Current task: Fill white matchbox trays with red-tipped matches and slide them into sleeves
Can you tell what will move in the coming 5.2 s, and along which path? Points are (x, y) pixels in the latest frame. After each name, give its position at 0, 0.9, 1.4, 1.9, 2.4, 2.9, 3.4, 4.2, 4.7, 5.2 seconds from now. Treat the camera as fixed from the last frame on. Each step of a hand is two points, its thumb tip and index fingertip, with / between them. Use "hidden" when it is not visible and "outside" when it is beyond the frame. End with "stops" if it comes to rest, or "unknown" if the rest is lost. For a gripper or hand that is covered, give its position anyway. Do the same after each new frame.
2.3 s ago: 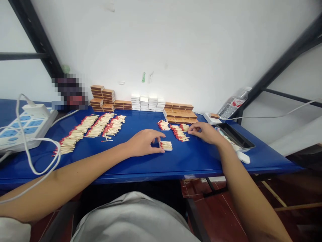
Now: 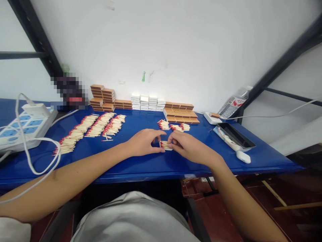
red-tipped match: hidden hidden (188, 131) (189, 135) (189, 135) (190, 135) (189, 134) (167, 142) (166, 142) hidden
left hand: (165, 152)/(167, 136) (166, 152)/(167, 137) (165, 152)/(166, 137) (165, 152)/(166, 137) (165, 152)/(166, 137) (165, 152)/(166, 136) (165, 152)/(166, 137) (165, 152)/(167, 136) (165, 152)/(167, 137) (166, 152)/(165, 144)
right hand: (170, 145)/(170, 147) (186, 131)/(189, 132) (188, 131)/(191, 133) (190, 135)/(193, 137) (191, 135)/(194, 137) (192, 135)/(195, 137) (192, 134)/(194, 135) (174, 143)/(174, 147) (171, 140)/(171, 144) (175, 138)/(175, 141)

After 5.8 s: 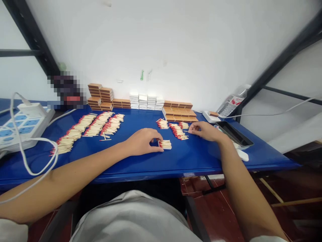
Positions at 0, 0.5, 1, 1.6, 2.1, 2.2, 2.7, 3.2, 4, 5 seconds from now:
red-tipped match: hidden hidden (186, 131) (186, 131) (186, 131) (186, 131) (188, 130) (166, 141) hidden hidden
right hand: (187, 132)/(191, 134) (186, 129)/(187, 130) (186, 130)/(190, 132) (187, 132)/(190, 133) (187, 132)/(190, 134) (187, 132)/(190, 133) (187, 129)/(190, 131) (167, 141)/(171, 143) (186, 131)/(189, 132) (186, 131)/(190, 133)

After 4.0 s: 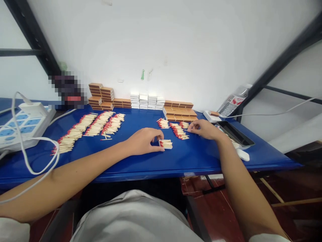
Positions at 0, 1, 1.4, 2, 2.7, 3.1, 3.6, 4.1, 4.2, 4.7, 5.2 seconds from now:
white matchbox tray with matches: (166, 145) (166, 145) (167, 144) (166, 145) (166, 144) (156, 136) (149, 135) stops
red-tipped match: hidden hidden (185, 130) (186, 130) (165, 140) hidden hidden hidden hidden hidden hidden
left hand: (165, 151)/(162, 143) (165, 151)/(163, 141) (165, 151)/(163, 141) (165, 151)/(164, 140) (165, 151)/(164, 140) (154, 140)/(152, 136) (148, 140)/(146, 134) (147, 141)/(145, 135) stops
right hand: (186, 131)/(190, 132) (187, 131)/(190, 133) (186, 130)/(189, 131) (186, 129)/(189, 132) (168, 139)/(170, 141) (164, 126)/(166, 129) (154, 130)/(156, 131) (153, 134)/(157, 136) (153, 133)/(156, 135) (152, 133)/(157, 135) (150, 132)/(152, 133)

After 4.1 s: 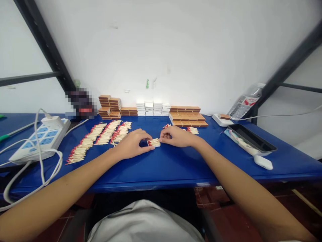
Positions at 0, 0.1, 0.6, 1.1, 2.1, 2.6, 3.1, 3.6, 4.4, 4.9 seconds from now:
left hand: (154, 148)/(153, 142) (154, 148)/(152, 143) (155, 148)/(152, 145) (154, 148)/(153, 144) (154, 148)/(153, 145) (155, 148)/(155, 144) (154, 150)/(156, 139) stops
right hand: (160, 141)/(164, 143) (160, 139)/(164, 141) (159, 140)/(164, 141) (157, 139)/(159, 139) (157, 137)/(159, 138) (140, 118)/(141, 117) (116, 109)/(114, 98) (117, 108)/(114, 100) (114, 110)/(114, 103) (115, 112)/(116, 106)

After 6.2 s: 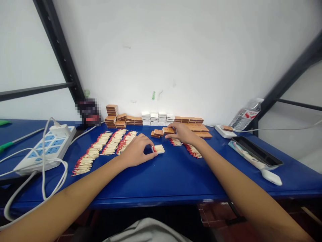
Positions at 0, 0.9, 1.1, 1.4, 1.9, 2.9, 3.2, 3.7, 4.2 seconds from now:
white matchbox tray with matches: (158, 149) (152, 139) (153, 137) (152, 134) (153, 136) (153, 135) (154, 136) (150, 146) hidden
brown matchbox sleeve: (169, 130) (162, 137) (163, 136) (165, 131) (164, 133) (163, 134) (162, 136) (155, 144) (155, 160)
left hand: (157, 153)/(154, 150) (152, 142)/(150, 138) (152, 140)/(149, 137) (153, 138)/(148, 135) (153, 139)/(148, 134) (155, 139)/(150, 134) (156, 141)/(151, 135) (158, 153)/(151, 139) (163, 158)/(156, 145)
right hand: (164, 137)/(167, 131) (159, 146)/(159, 138) (160, 144)/(161, 137) (159, 136)/(162, 135) (158, 138)/(160, 136) (159, 140)/(157, 135) (157, 143)/(153, 137) (150, 145)/(147, 144) (149, 151)/(150, 148)

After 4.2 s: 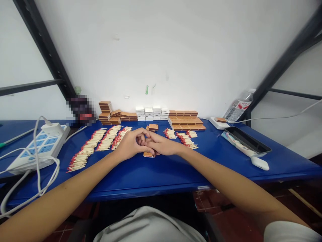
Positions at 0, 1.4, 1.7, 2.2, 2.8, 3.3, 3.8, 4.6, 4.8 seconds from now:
brown matchbox sleeve: (148, 154) (152, 130) (173, 119) (174, 119) (174, 118) (174, 118) (173, 115) hidden hidden
empty white matchbox tray: hidden hidden hidden hidden hidden hidden hidden (162, 132) (159, 150)
left hand: (156, 152)/(149, 139) (149, 139)/(147, 127) (148, 140)/(149, 131) (148, 142)/(149, 135) (148, 144)/(149, 139) (148, 145)/(149, 140) (148, 145)/(149, 141) (154, 148)/(154, 138) (159, 155)/(157, 145)
right hand: (142, 145)/(144, 142) (153, 128)/(154, 127) (175, 115)/(178, 116) (171, 120)/(175, 118) (171, 117)/(177, 118) (170, 117)/(176, 118) (172, 113)/(174, 111) (166, 133)/(166, 135) (164, 151)/(164, 151)

